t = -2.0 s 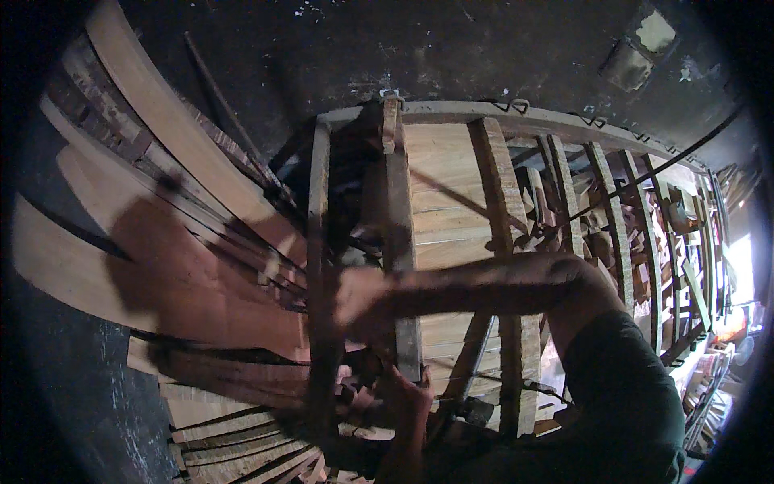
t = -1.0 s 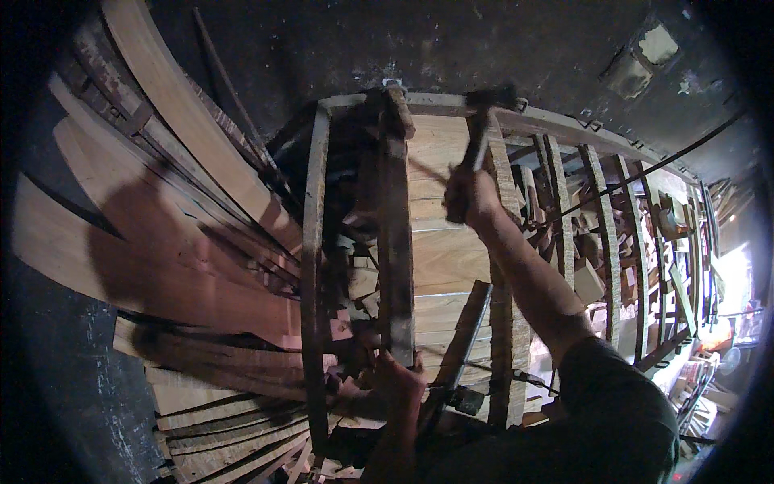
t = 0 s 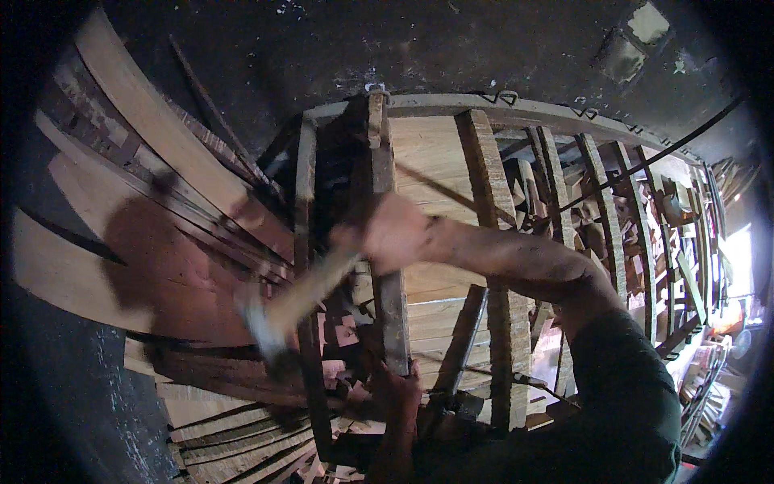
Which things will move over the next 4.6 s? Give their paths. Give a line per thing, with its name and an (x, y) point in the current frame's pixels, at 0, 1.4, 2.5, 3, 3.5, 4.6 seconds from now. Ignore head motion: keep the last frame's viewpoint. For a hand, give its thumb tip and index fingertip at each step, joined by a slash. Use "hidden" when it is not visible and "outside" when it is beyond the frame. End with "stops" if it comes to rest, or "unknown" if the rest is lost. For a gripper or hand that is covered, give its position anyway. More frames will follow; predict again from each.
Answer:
hatchet with wooden handle: (305, 294) (510, 382) (584, 246) (450, 390) (439, 400) (394, 231)
left hand: (415, 366)/(373, 354) outside/(303, 480) outside outside (349, 481)/(353, 481) (418, 377)/(386, 361)
right hand: (380, 243)/(371, 233) (476, 361)/(475, 345) (542, 211)/(537, 200) (477, 419)/(465, 382) (468, 427)/(457, 398) (392, 223)/(390, 218)

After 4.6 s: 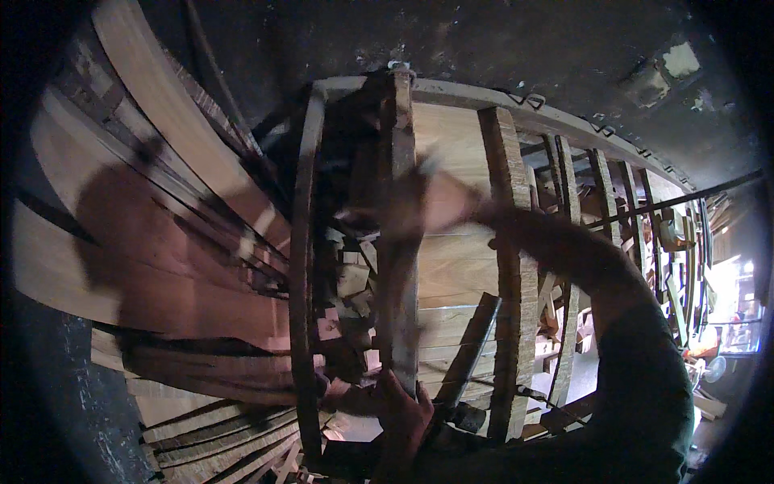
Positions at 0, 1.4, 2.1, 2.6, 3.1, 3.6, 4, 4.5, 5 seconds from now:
hatchet with wooden handle: (405, 224) (529, 262) (464, 444) outside outside (546, 469) (443, 428) (423, 341) (400, 291)
left hand: (419, 386)/(386, 369) (311, 448)/(302, 440) (384, 459)/(365, 450) (404, 431)/(390, 411) (404, 445)/(378, 429) (337, 472)/(313, 458) (290, 424)/(268, 407) (320, 335)/(287, 318) (315, 337)/(287, 328)
right hand: (405, 215)/(402, 209) (505, 286)/(504, 287) (472, 472)/(468, 452) outside outside outside (462, 440)/(467, 420) (451, 347)/(450, 338) (402, 247)/(397, 238)

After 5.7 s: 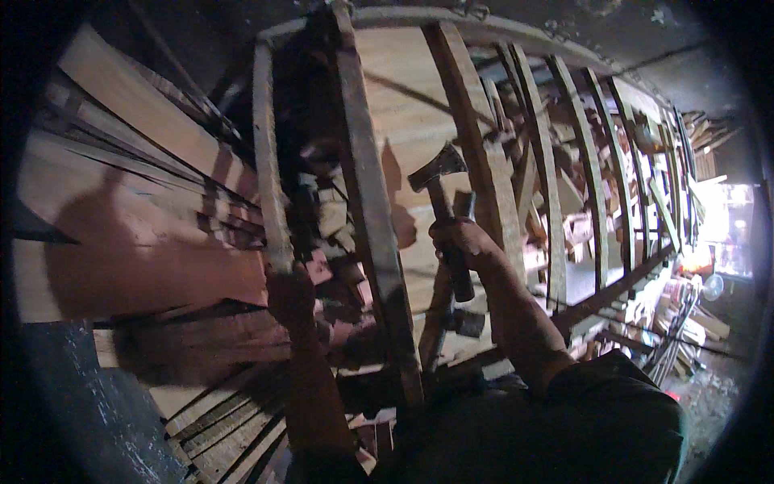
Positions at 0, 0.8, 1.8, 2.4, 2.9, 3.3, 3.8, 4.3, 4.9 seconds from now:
hatchet with wooden handle: (443, 215) (475, 251) stops
long-handled metal socket wrench: (438, 309) (447, 290) (551, 425) (445, 411) (439, 395) (448, 396) (430, 381) (444, 390) (499, 428)
left hand: (298, 267)/(275, 265) (329, 369)/(307, 358) (469, 440)/(468, 429) (396, 433)/(392, 425) (388, 393)/(381, 383) (406, 385)/(401, 379) (380, 397)/(372, 386) (376, 427)/(371, 423) (532, 450)/(535, 442)
right hand: (433, 233)/(433, 232) (461, 321)/(464, 294) (573, 438)/(557, 423) (474, 395)/(475, 389) (464, 398)/(471, 396) (460, 404)/(470, 403) (461, 403)/(465, 396) (378, 436)/(379, 417) (480, 455)/(475, 452)

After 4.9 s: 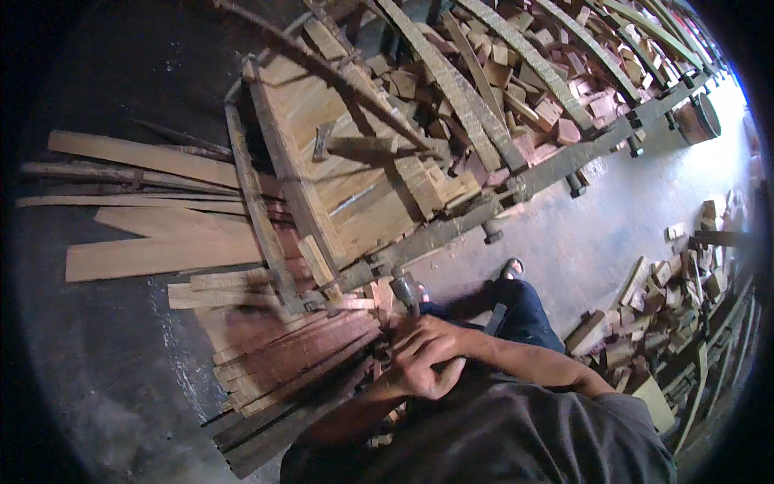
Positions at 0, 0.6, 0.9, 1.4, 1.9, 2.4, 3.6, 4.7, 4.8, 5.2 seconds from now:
long-handled metal socket wrench: (414, 315) (399, 321) (414, 317) (435, 313) (447, 308) (444, 301) (520, 277) (524, 275) (528, 270) (546, 261)
left hand: (456, 356)/(450, 338) (438, 300)/(456, 295) (346, 246)/(346, 236) (324, 217)/(302, 207) (324, 219)/(301, 210) (321, 218)/(304, 209) stops
right hand: (415, 364)/(403, 355) (438, 324)/(441, 308) (464, 318)/(461, 304) (495, 317)/(497, 296) (531, 291)/(533, 273) (522, 272)/(536, 261) (529, 265)/(531, 267) (544, 271)/(544, 281) (554, 267)/(552, 276) (593, 230)/(599, 227)

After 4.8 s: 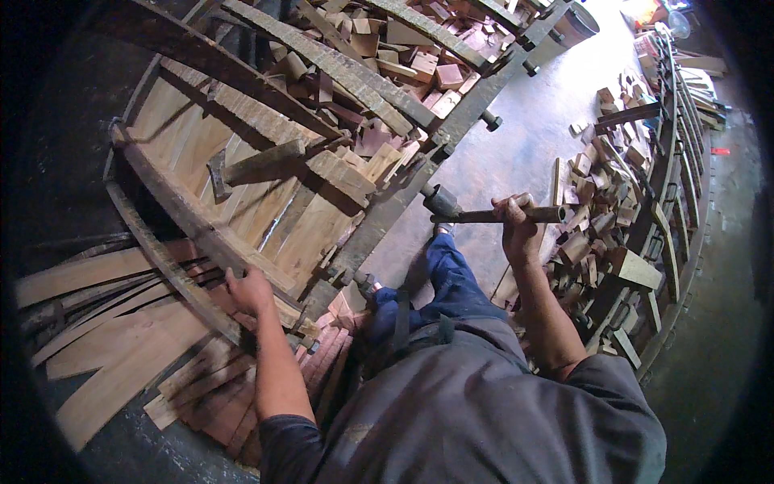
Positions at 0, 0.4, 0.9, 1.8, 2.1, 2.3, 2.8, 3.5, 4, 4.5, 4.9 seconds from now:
long-handled metal socket wrench: (484, 217) (486, 201) (463, 242) (445, 241) (449, 250) (456, 249) (464, 244) (480, 204) (468, 215) (470, 208) (499, 207)
right hand: (507, 203)/(508, 212) (519, 155)/(521, 150) (467, 173)/(467, 166) (435, 267)/(424, 275) (433, 283)/(434, 286) (449, 292)/(449, 280) (473, 274)/(495, 256) (541, 155)/(547, 150) (504, 149)/(506, 152) (473, 186)/(475, 193) (487, 198)/(489, 195)

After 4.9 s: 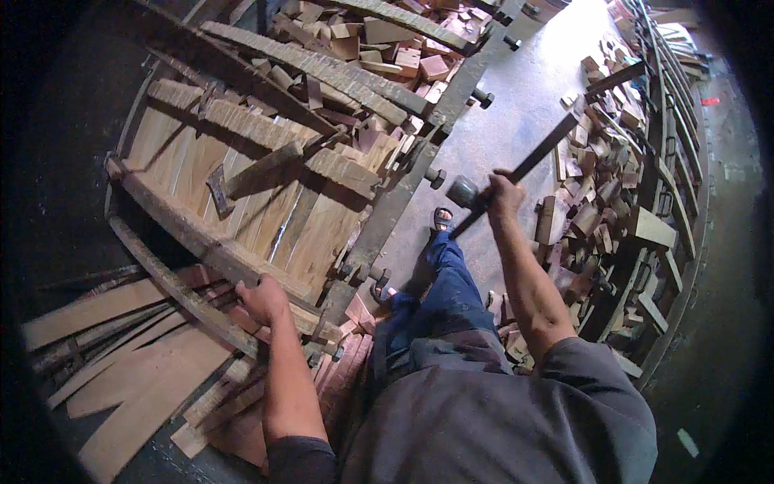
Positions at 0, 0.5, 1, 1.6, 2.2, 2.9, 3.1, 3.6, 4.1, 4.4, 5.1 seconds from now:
long-handled metal socket wrench: (505, 184) (478, 234) (434, 242) (424, 280) (432, 299) (423, 294) (428, 290) (430, 292) (418, 285) (407, 288) (409, 312)
left hand: (261, 276)/(241, 280) (259, 278)/(239, 284) (260, 278)/(241, 281) (379, 327)/(352, 304) (414, 353)/(404, 337) (399, 329)/(389, 327) (402, 316)/(391, 313) (406, 321)/(398, 323) (389, 347)/(381, 342) (377, 361)/(369, 360) (376, 390)/(369, 382)
right hand: (492, 176)/(494, 173) (454, 213)/(459, 206) (430, 251)/(429, 245) (411, 313)/(404, 309) (428, 258)/(417, 266) (412, 289)/(403, 270) (411, 294)/(407, 266) (411, 296)/(405, 275) (398, 356)/(383, 342) (386, 376)/(373, 360) (413, 387)/(389, 391)

